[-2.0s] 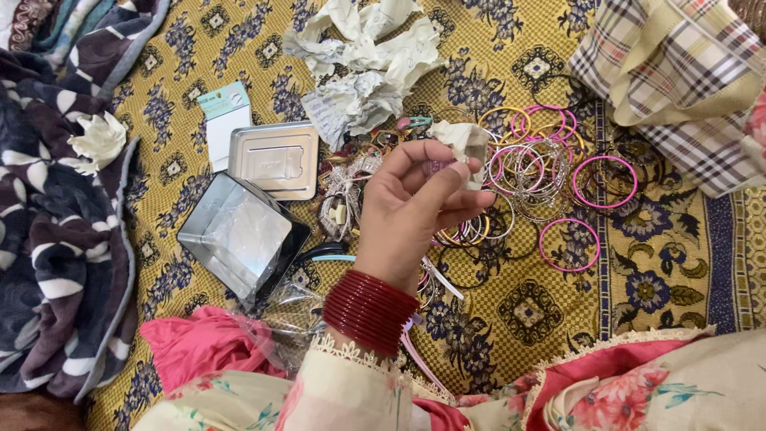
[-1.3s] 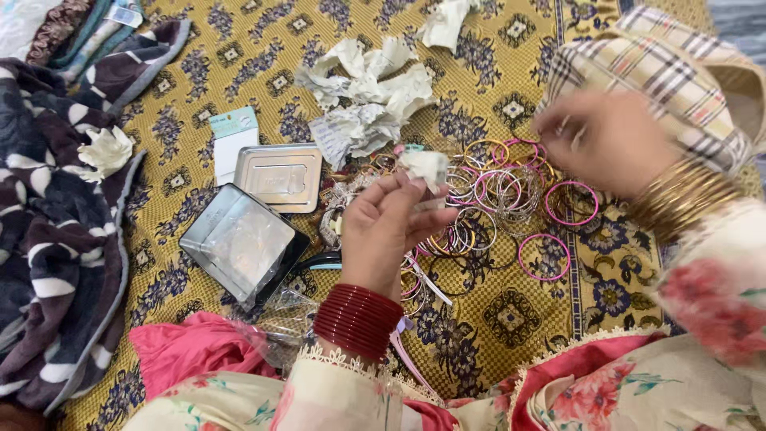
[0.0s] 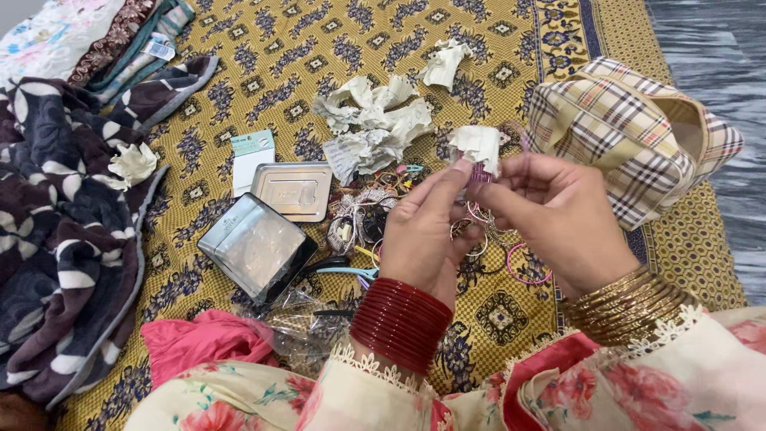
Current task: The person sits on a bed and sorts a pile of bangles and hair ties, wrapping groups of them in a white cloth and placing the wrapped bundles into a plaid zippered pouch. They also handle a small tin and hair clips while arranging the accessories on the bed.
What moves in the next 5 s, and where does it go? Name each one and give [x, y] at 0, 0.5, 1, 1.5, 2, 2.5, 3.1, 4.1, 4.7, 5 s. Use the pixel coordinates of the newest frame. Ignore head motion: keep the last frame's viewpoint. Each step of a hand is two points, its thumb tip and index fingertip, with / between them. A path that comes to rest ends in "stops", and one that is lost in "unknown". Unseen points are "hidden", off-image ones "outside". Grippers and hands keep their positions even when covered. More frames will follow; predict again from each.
white lined wrapping sheet: [476, 145] [470, 158] [480, 149] [455, 124] [463, 110] [474, 135] [478, 126] [451, 91] [443, 89] [442, 94]
stack of glittery pink bangles: [479, 177] [475, 161] [455, 163] [423, 146] [403, 132] [437, 157] [430, 138] [434, 131] [423, 129] [424, 133]
thin glittery pink bangle: [523, 153] [560, 124] [560, 47] [535, 42] [525, 71] [554, 140] [558, 145] [459, 113] hidden hidden
left hand: [461, 169]/[472, 167] [464, 175]/[473, 179] [453, 173]/[476, 178] [429, 157]/[451, 164] [385, 135]/[410, 134] [442, 173]/[455, 181] [430, 145]/[451, 151] [444, 135]/[452, 126] [432, 130]/[442, 124] [433, 134]/[445, 128]
right hand: [482, 185]/[481, 179] [511, 144]/[501, 166] [524, 89]/[534, 120] [511, 108]/[502, 60] [537, 142]/[525, 120] [490, 195]/[490, 194] [532, 200]/[521, 193] [476, 133]/[467, 124] [456, 143]/[448, 131] [461, 151]/[456, 129]

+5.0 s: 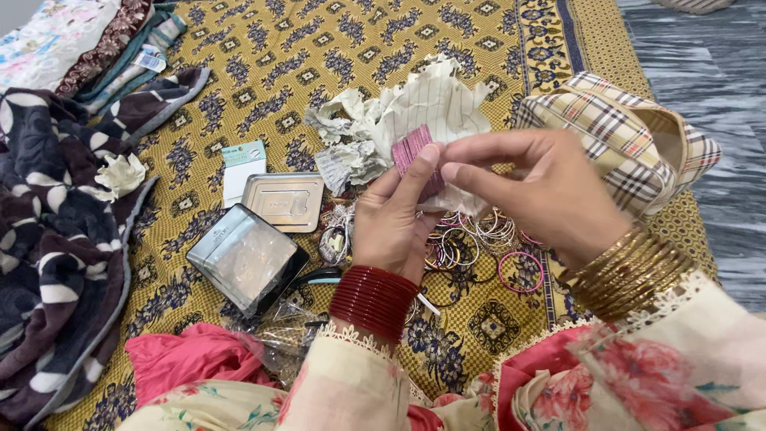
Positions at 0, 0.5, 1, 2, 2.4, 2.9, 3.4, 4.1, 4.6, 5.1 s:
white lined wrapping sheet: [433, 117] [459, 154] [422, 109] [459, 106] [465, 96] [479, 95] [488, 101] [509, 140] [504, 156] [466, 157]
stack of glittery pink bangles: [416, 156] [426, 166] [400, 145] [430, 132] [439, 121] [461, 128] [463, 141] [503, 150] [498, 154] [457, 141]
left hand: [426, 157]/[437, 150] [436, 170]/[449, 164] [401, 139]/[416, 133] [437, 142]/[459, 139] [449, 149]/[467, 138] [466, 157]/[483, 150] [465, 173]/[481, 163] [436, 151]/[443, 142] [465, 173]/[465, 158] [439, 155]/[416, 151]
right hand: [453, 174]/[448, 151] [446, 212]/[418, 126] [490, 212]/[489, 154] [466, 149]/[475, 154] [498, 153]/[501, 129] [466, 193]/[449, 166] [499, 151]/[480, 141] [494, 168]/[474, 157] [481, 184]/[467, 156] [474, 173]/[496, 80]

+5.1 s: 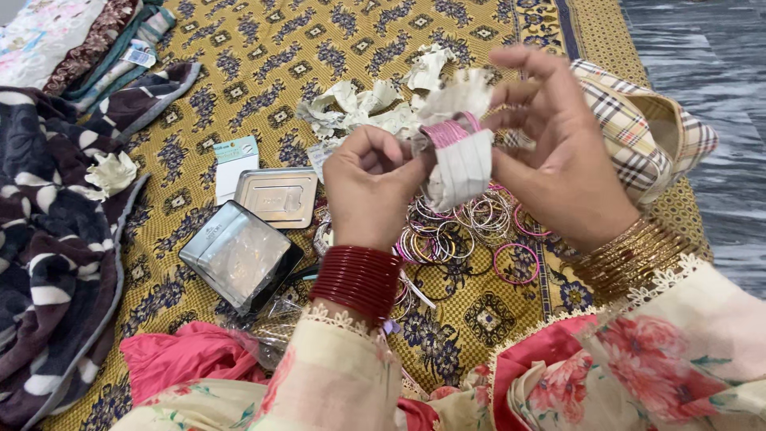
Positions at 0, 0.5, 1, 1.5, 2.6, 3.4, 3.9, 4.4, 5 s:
white lined wrapping sheet: [458, 150] [459, 169] [466, 180] [464, 203] [520, 199] [580, 149] [611, 123] hidden hidden
stack of glittery pink bangles: [449, 133] [449, 142] [459, 149] [457, 168] hidden hidden hidden hidden hidden
plaid zippered pouch: [634, 129] [634, 129] [634, 129] [634, 129] [634, 129] [647, 147] [610, 153] [587, 160] [582, 160]
left hand: [431, 148]/[408, 144] [431, 154]/[432, 139] [444, 163]/[442, 153] [432, 183]/[437, 171] [500, 197]/[495, 187] [601, 164]/[613, 113] [535, 167]/[559, 140] [560, 153]/[570, 140] [557, 153]/[577, 142]
right hand: [467, 166]/[487, 68] [482, 168]/[472, 148] [474, 154]/[465, 133] [463, 187]/[441, 159] [532, 212]/[515, 187] unknown

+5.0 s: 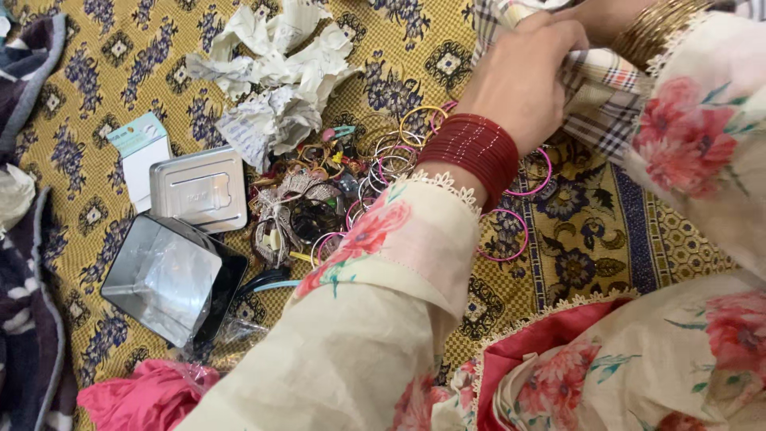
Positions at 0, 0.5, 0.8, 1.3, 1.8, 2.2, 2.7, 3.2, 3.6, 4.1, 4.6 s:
plaid zippered pouch: [586, 78] [599, 25] stops
small bunch of hot pink bangles: hidden [461, 115] [461, 115] [463, 108] [443, 150] [391, 282] [388, 288] [375, 291] [374, 299] [365, 304] [365, 304]
hot pink bangle: [527, 171] [527, 171] [527, 171] [527, 171] [527, 171] [527, 171] [527, 171] [527, 171] [527, 171] [531, 192] [523, 194]
left hand: [549, 69]/[578, 46] [433, 123]/[437, 68] [353, 207]/[350, 169] [341, 240]/[348, 213] [367, 254]/[382, 232] [411, 287]/[418, 267] [386, 276]/[401, 267] [383, 278]/[397, 278] [372, 275]/[387, 276] [355, 274]/[376, 271] [365, 279]/[389, 268]
right hand: [550, 20]/[563, 23] outside [496, 123]/[480, 97] [491, 127]/[485, 121] [458, 162]/[466, 156] [429, 302]/[420, 282] [432, 294]/[427, 278] [449, 268]/[444, 245] [519, 211]/[531, 193] [525, 207]/[530, 191] [523, 193]/[530, 188]

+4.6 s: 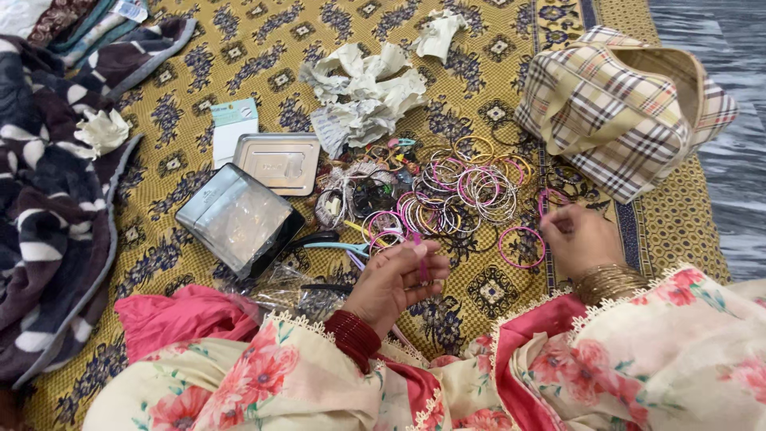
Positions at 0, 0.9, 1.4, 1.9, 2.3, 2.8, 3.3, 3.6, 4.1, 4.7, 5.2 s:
small bunch of hot pink bangles: [421, 257] [414, 241] [413, 234] [411, 234] [407, 239] [399, 250] [400, 241] [400, 239] [404, 233] [399, 230] [397, 228]
hot pink bangle: [552, 207] [566, 226] stops
bunch of silver bangles: [488, 192] [481, 183] [498, 189] [504, 193] [539, 194] [542, 196] [508, 194] [513, 189] [486, 185] [472, 171] [472, 171]
left hand: [417, 248]/[435, 248] [408, 234]/[429, 226] [405, 223]/[430, 216] [402, 223]/[427, 218] [393, 227]/[418, 223] [396, 239]/[411, 231] [386, 233]/[406, 233] [383, 228]/[404, 228] [413, 242]/[424, 218] [408, 233]/[420, 216] [405, 233]/[416, 216]
right hand: [542, 226]/[548, 225] [472, 209]/[466, 189] [491, 212]/[505, 181] [497, 220]/[511, 213] [536, 195]/[535, 204] [544, 191]/[536, 198] [503, 211]/[506, 218] [517, 200]/[520, 210] [507, 205]/[507, 209] [503, 210]/[511, 196] [478, 221]/[476, 211]

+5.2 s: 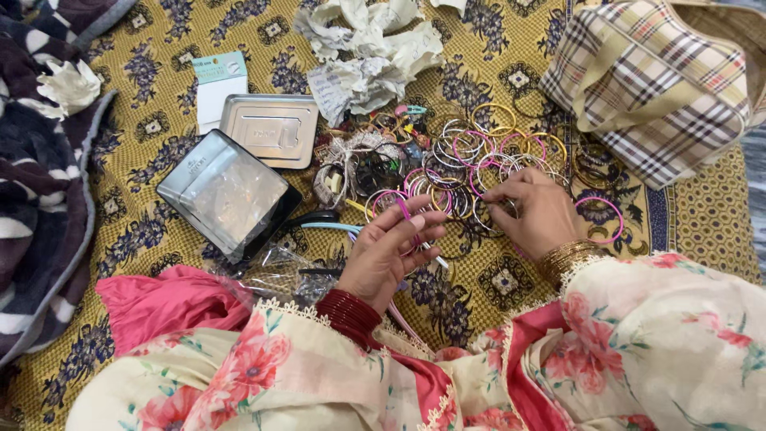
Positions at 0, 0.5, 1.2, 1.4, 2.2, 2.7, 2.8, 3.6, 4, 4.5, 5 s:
small bunch of hot pink bangles: [406, 213] [406, 208] [404, 210] [403, 210] [383, 205] [382, 206] [380, 206] [345, 211] [359, 210] [359, 207] [388, 215]
hot pink bangle: [488, 178] [476, 178] [406, 209] [385, 206] hidden hidden hidden hidden hidden hidden hidden
hot pink bangle: [470, 147] [470, 147] [470, 147] [470, 147] [491, 150] [432, 176] [427, 177] hidden hidden hidden hidden
left hand: [415, 220]/[428, 200] [419, 216]/[432, 196] [382, 197]/[415, 189] [378, 192]/[403, 181] [405, 203]/[411, 179] [412, 205]/[416, 180] [407, 202]/[411, 178] [345, 186]/[355, 182] [354, 187]/[365, 187] [365, 189]/[371, 188] [409, 206]/[417, 199]
right hand: [494, 205]/[492, 193] [494, 191]/[494, 184] [448, 200]/[436, 190] [468, 170]/[459, 156] [490, 180]/[484, 164] [454, 202]/[446, 194] [447, 206]/[439, 198] [417, 231]/[415, 198] [427, 225]/[432, 200] [444, 190]/[447, 188] [445, 198]/[440, 197]

